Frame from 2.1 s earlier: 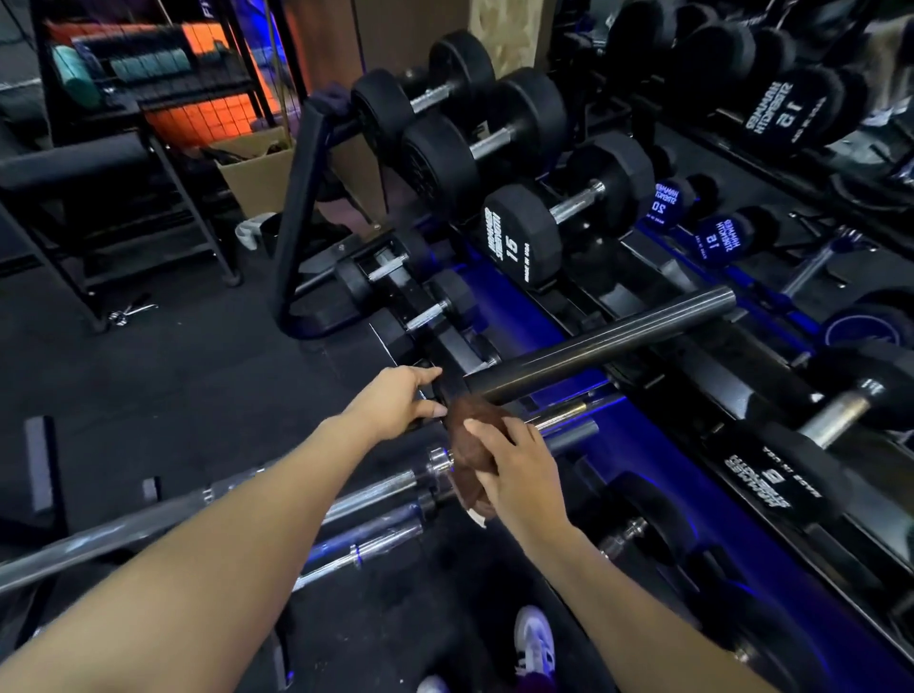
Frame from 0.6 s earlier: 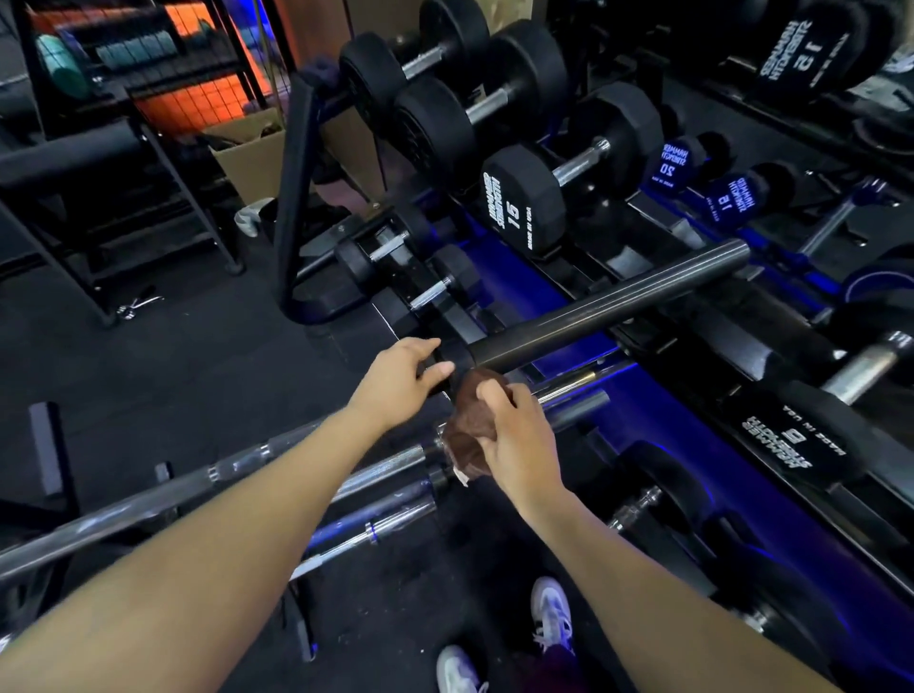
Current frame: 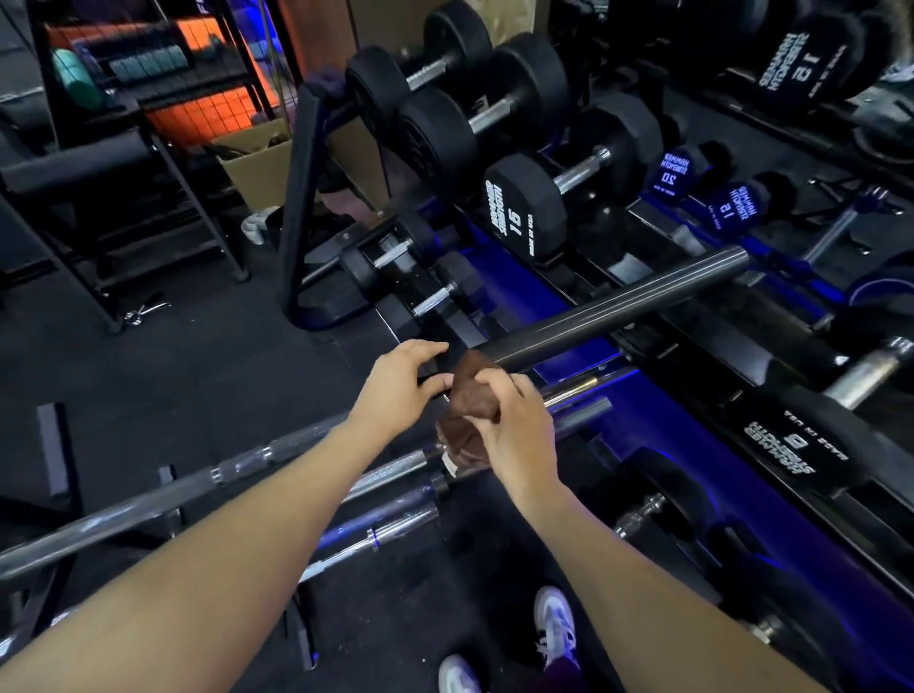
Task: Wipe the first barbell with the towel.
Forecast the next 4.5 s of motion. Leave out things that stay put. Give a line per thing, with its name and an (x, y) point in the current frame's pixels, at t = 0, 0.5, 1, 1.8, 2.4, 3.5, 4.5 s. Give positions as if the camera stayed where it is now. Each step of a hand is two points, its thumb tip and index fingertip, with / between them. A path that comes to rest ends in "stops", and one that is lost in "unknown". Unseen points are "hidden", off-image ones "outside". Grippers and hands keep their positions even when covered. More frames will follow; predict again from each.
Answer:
brown towel: (467, 410) (480, 414) (489, 449) (390, 411) (437, 391) (410, 403) (401, 418)
left hand: (451, 377)/(444, 341) (457, 384)/(455, 349) (438, 350)/(436, 340) (370, 408)/(361, 370) (426, 390)/(423, 348) (403, 388)/(408, 350) (404, 375)/(407, 365)
right hand: (466, 413)/(474, 378) (479, 418)/(489, 385) (486, 446)/(490, 411) (393, 421)/(377, 364) (466, 396)/(434, 329) stops

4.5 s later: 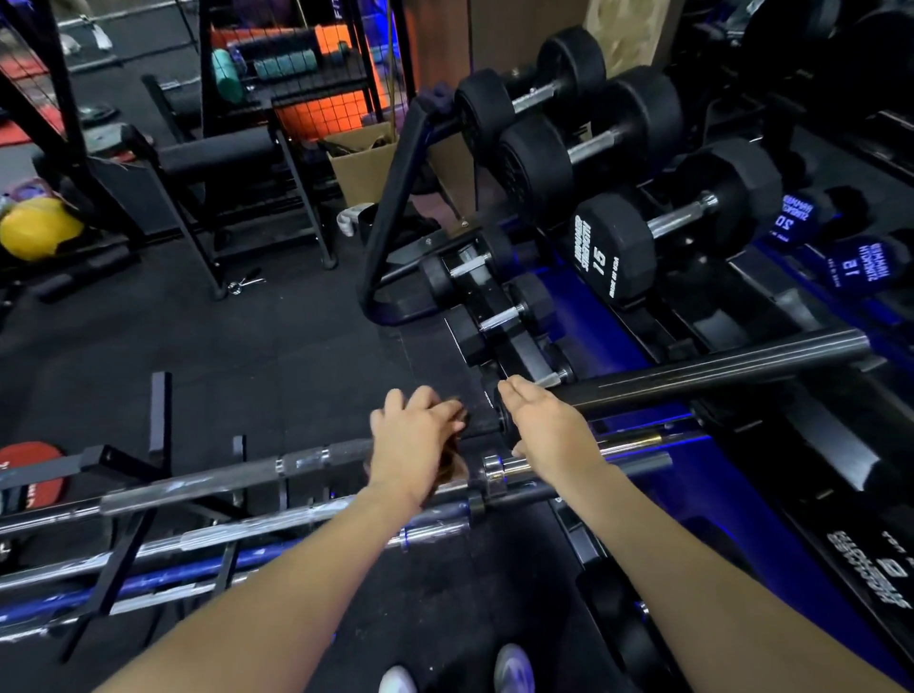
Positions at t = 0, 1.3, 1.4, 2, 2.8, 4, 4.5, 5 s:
brown towel: (451, 446) (420, 443) (419, 445) (437, 439) (409, 443) (383, 450) (376, 453) (365, 452)
left hand: (462, 406)/(466, 395) (417, 449)/(423, 414) (413, 451)/(412, 419) (431, 457)/(439, 417) (397, 458)/(406, 419) (377, 452)/(380, 427) (376, 450)/(377, 428) (370, 448)/(373, 426)
right hand: (516, 432)/(497, 364) (519, 440)/(502, 368) (518, 441)/(500, 370) (514, 447)/(501, 370) (521, 442)/(503, 370) (509, 438)/(487, 397) (488, 441)/(493, 417) (483, 429)/(487, 403)

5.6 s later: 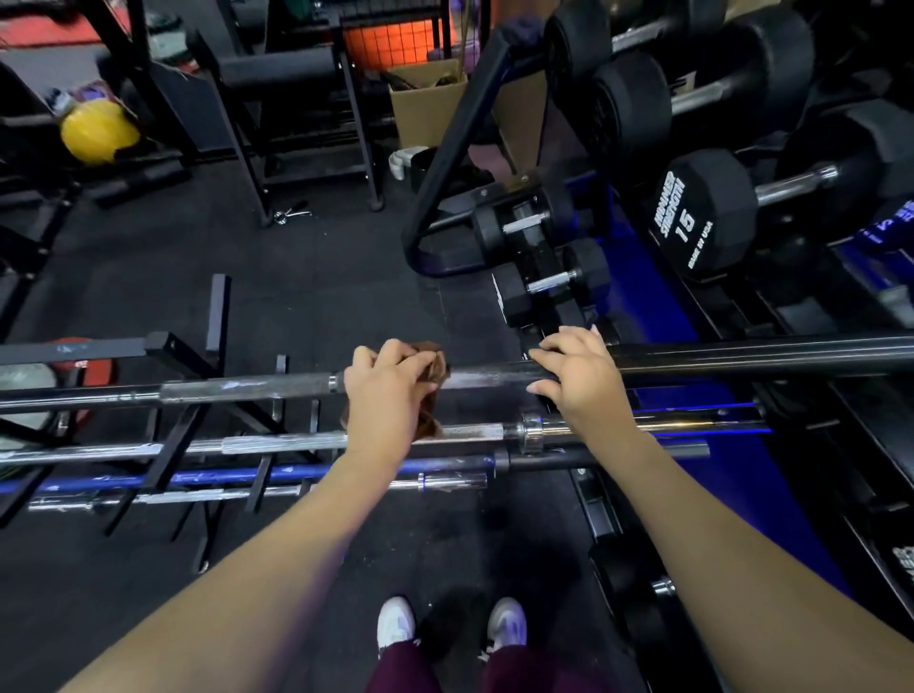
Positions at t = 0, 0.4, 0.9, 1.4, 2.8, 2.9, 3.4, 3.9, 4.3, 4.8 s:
brown towel: (427, 386) (437, 388) (449, 389) (465, 388) (531, 395) (529, 390) (520, 395) (512, 394) stops
left hand: (427, 378)/(431, 359) (442, 380)/(449, 364) (453, 381)/(461, 364) (470, 382)/(476, 364) (547, 373)/(551, 375) (545, 378)/(547, 374) (539, 392)/(535, 386) (523, 394)/(533, 390) (509, 397)/(521, 392) (525, 374)/(527, 374)
right hand: (531, 381)/(537, 348) (531, 377)/(538, 345) (534, 376)/(537, 342) (535, 377)/(538, 343) (565, 396)/(550, 349) stops

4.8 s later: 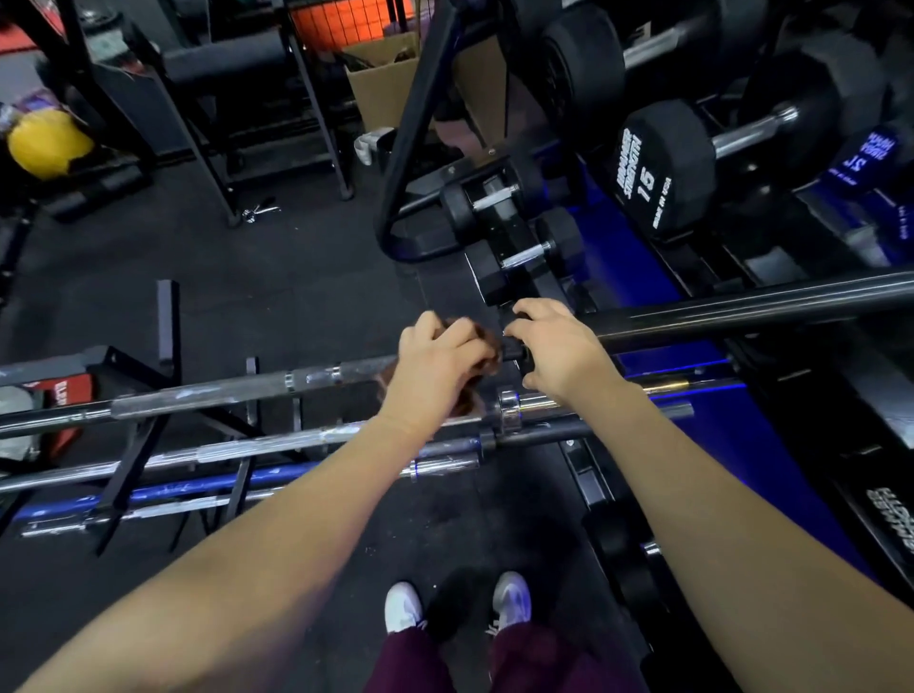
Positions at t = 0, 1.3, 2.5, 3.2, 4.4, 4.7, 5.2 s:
brown towel: (468, 372) (365, 389) (297, 405) (363, 379) (443, 326) (453, 345) (464, 368)
left hand: (483, 354)/(487, 354) (371, 364)/(375, 354) (303, 372)/(315, 363) (362, 317)/(360, 304) (374, 337)/(379, 318) (332, 391)/(338, 352) (329, 385)/(339, 346)
right hand: (531, 369)/(511, 325) (489, 397)/(483, 363) (471, 364)/(457, 345) (384, 352)/(387, 338) (462, 339)/(462, 305) (435, 354)/(476, 290) (386, 351)/(407, 320)

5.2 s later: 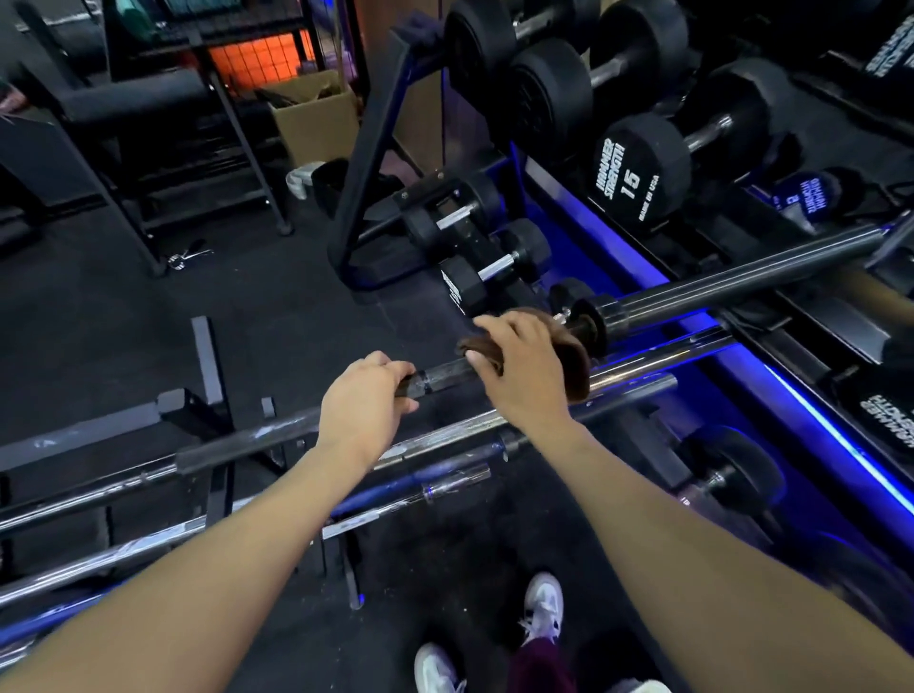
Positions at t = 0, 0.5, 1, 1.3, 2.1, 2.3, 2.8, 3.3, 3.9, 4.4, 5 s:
brown towel: (550, 353) (485, 366) (483, 362) (535, 335) (535, 339) (533, 329) (532, 328) (538, 330) (388, 382) (406, 386) (463, 367)
left hand: (414, 393)/(412, 355) (416, 394)/(412, 366) (415, 394)/(414, 360) (417, 392)/(415, 355) (415, 393)/(411, 355) (418, 393)/(415, 354) (417, 392)/(416, 355) (417, 393)/(416, 356) (345, 421)/(345, 393) (358, 410)/(358, 373) (352, 413)/(354, 375)
right hand: (471, 350)/(481, 319) (442, 384)/(450, 346) (454, 387)/(456, 342) (535, 355)/(541, 314) (506, 337)/(514, 321) (536, 335)/(551, 312) (539, 339)/(553, 315) (543, 337)/(557, 309) (385, 409)/(385, 377) (408, 408)/(409, 379) (480, 380)/(488, 357)

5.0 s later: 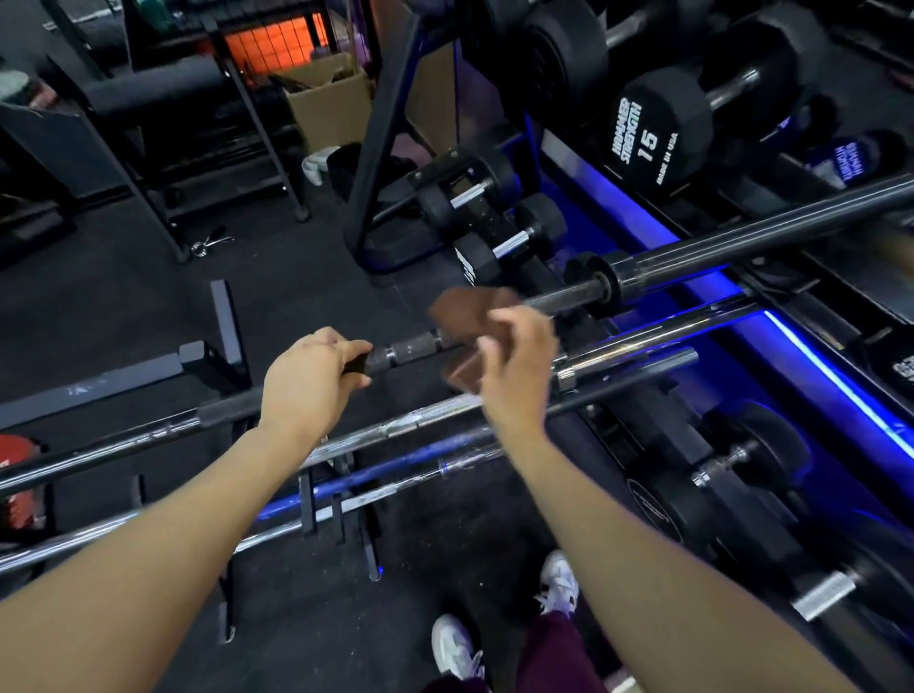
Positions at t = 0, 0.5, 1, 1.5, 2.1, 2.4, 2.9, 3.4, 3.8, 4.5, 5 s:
brown towel: (473, 326) (468, 328) (448, 330) (459, 331) (443, 328) (420, 342) (439, 338) (446, 320) (433, 331) (373, 356) (408, 343)
left hand: (363, 372)/(365, 336) (361, 375)/(362, 338) (363, 372)/(364, 335) (363, 371)/(364, 335) (338, 381)/(336, 344) (299, 396)/(296, 363) (300, 390)/(300, 360) (296, 394)/(296, 365) (296, 390)/(292, 359) (294, 400)/(296, 373) (264, 430)/(251, 393)
right hand: (490, 338)/(497, 315) (488, 337)/(491, 315) (464, 343)/(470, 316) (475, 330)/(473, 300) (448, 328)/(450, 293) (395, 343)/(401, 323) (400, 332)/(419, 319) (430, 327)/(446, 308) (432, 332)/(444, 305) (342, 365)/(356, 341) (406, 344)/(420, 314)

